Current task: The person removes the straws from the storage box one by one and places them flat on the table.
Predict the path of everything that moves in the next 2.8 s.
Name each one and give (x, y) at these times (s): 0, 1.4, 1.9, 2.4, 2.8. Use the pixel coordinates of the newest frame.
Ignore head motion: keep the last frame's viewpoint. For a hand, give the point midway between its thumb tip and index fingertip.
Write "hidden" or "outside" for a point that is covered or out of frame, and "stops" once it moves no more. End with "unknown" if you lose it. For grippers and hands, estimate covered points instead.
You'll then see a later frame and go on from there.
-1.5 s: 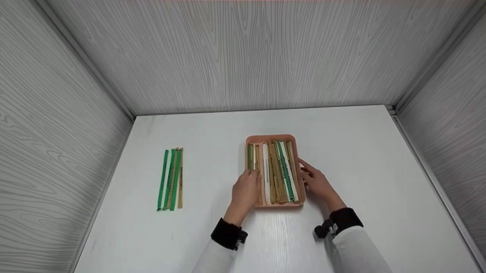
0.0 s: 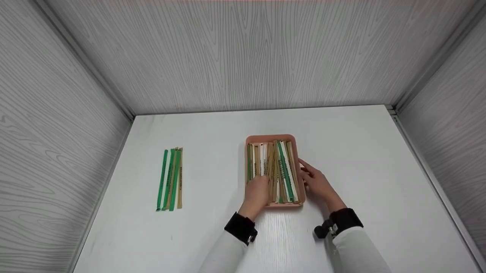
brown paper-wrapped straw: (269, 172) (257, 161) (212, 154) (174, 162) (166, 177)
left hand: (264, 186) (250, 173) (212, 168) (173, 175) (160, 187)

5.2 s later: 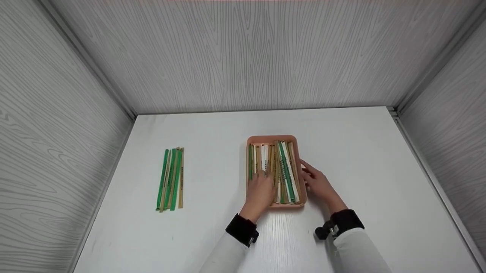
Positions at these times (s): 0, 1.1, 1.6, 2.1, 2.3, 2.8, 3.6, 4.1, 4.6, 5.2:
brown paper-wrapped straw: (270, 174) (268, 173) (259, 164) (231, 158) (214, 160) (182, 164) (159, 175) (162, 180) (156, 183) (156, 183)
left hand: (272, 176) (262, 179) (253, 173) (227, 171) (210, 173) (178, 178) (154, 187) (152, 189) (181, 173) (251, 173)

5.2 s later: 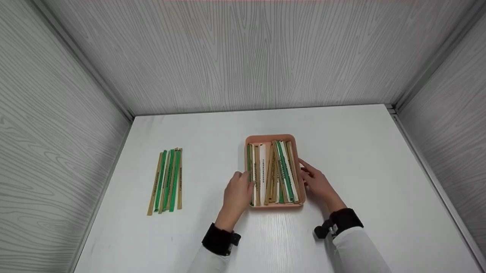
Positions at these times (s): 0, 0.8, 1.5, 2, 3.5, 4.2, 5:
brown paper-wrapped straw: (257, 175) (257, 175) (257, 173) (261, 172) (259, 170) (220, 149) (170, 163)
left hand: (249, 173) (259, 178) (259, 182) (260, 184) (257, 181) (215, 165) (165, 178)

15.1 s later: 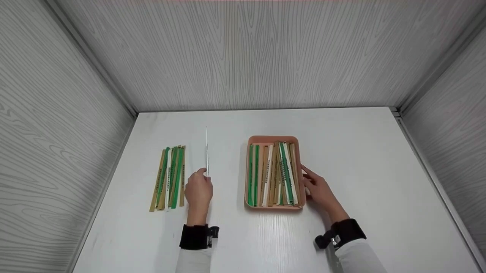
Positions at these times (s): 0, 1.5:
white paper-wrapped straw: (207, 156) (175, 175)
left hand: (204, 170) (172, 175)

